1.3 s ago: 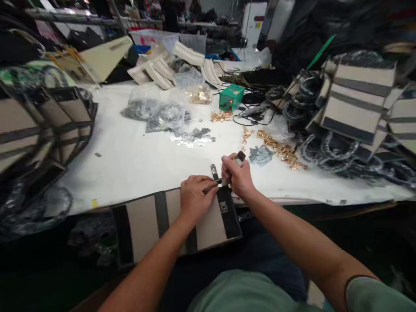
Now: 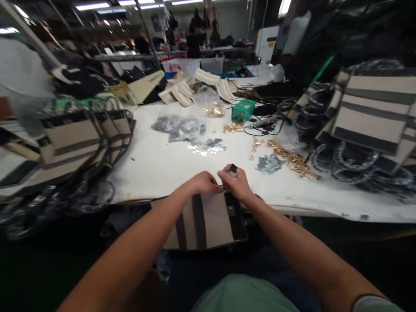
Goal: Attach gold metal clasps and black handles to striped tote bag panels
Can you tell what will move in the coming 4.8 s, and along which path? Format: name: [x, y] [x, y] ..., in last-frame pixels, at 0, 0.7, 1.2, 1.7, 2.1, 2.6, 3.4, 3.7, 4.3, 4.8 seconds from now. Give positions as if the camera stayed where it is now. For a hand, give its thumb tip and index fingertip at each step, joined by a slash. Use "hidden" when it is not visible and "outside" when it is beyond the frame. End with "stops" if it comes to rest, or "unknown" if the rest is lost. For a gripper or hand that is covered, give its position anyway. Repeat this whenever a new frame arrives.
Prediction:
dark-handled hand tool: [231, 174] [235, 170] [230, 176] [225, 178] [240, 173] [243, 174] [247, 176] [250, 189] [246, 192] [250, 191]
left hand: [225, 191]/[218, 192] [225, 191]/[219, 192] [224, 191]/[219, 192] [224, 192]/[218, 191] [224, 192]/[220, 192] [226, 205]/[222, 192] [235, 242]/[240, 214] stops
right hand: [222, 173]/[228, 179] [222, 163]/[230, 173] [220, 168]/[228, 177] [215, 172]/[224, 180] [222, 171]/[230, 179] unknown

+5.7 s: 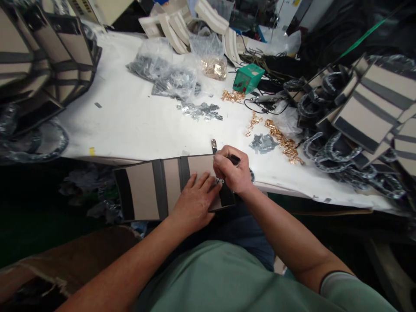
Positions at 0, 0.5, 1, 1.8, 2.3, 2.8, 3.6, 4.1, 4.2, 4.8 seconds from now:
dark-handled hand tool: [230, 162] [233, 165] [248, 172] [252, 238] hidden hidden [229, 153] [250, 165] [248, 165] [237, 169]
striped tote bag panel: [173, 187] [174, 189] [173, 190] [209, 223] hidden [360, 267] [255, 199] [261, 195] [262, 192] [260, 188]
left hand: [216, 210]/[223, 186] [215, 211]/[221, 186] [213, 210]/[220, 186] [204, 219]/[211, 195] unknown
right hand: [214, 158]/[220, 170] [223, 158]/[228, 169] [239, 167]/[241, 178] [233, 243]/[233, 239] unknown

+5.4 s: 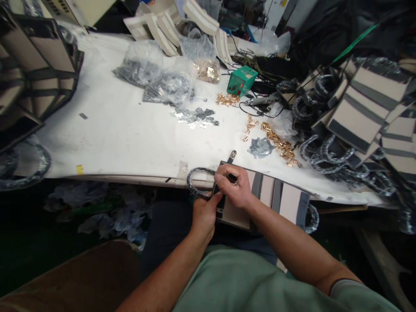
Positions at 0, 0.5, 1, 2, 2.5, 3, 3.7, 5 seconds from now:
dark-handled hand tool: [229, 179] [250, 177] [239, 166] [233, 171] [223, 169] [245, 159] [272, 146] hidden
striped tote bag panel: [261, 198] [264, 200] [263, 207] [264, 204] [249, 193] [262, 207] [257, 206] [262, 202]
left hand: [224, 191]/[223, 191] [225, 192]/[224, 192] [225, 196]/[222, 193] [217, 185]/[222, 167] [225, 197]/[224, 170] [226, 195]/[226, 173] [221, 187]/[224, 167] [225, 200]/[226, 172]
right hand: [216, 175]/[224, 186] [240, 171]/[243, 183] [231, 174]/[234, 166] [230, 172]/[230, 173] [227, 173]/[225, 174] unknown

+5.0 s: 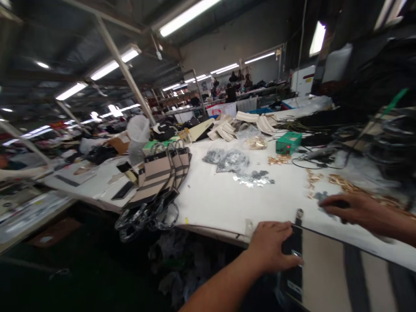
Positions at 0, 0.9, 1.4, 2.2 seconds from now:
striped tote bag panel: [361, 277] [363, 292] [369, 298] [347, 275]
left hand: [300, 262]/[293, 227] [295, 250]/[292, 220] [288, 226]/[288, 219] [285, 229]/[281, 224]

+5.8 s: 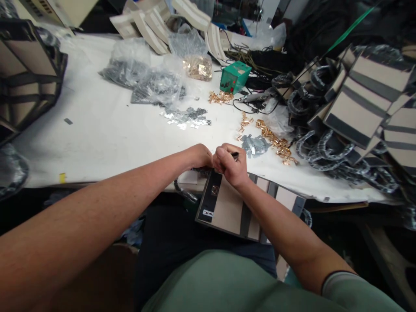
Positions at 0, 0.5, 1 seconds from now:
dark-handled hand tool: [231, 157] [243, 154] [233, 158]
right hand: [219, 149]/[222, 166] [230, 144]/[232, 161] [219, 149]/[224, 164]

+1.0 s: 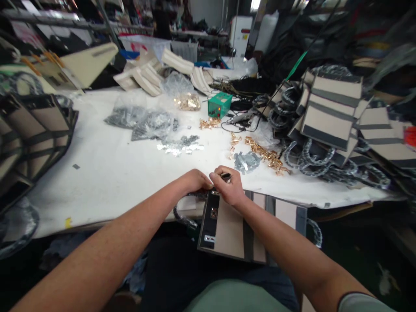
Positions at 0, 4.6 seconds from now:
dark-handled hand tool: [224, 179] [208, 188]
right hand: [210, 172]/[217, 184] [191, 190]/[194, 202]

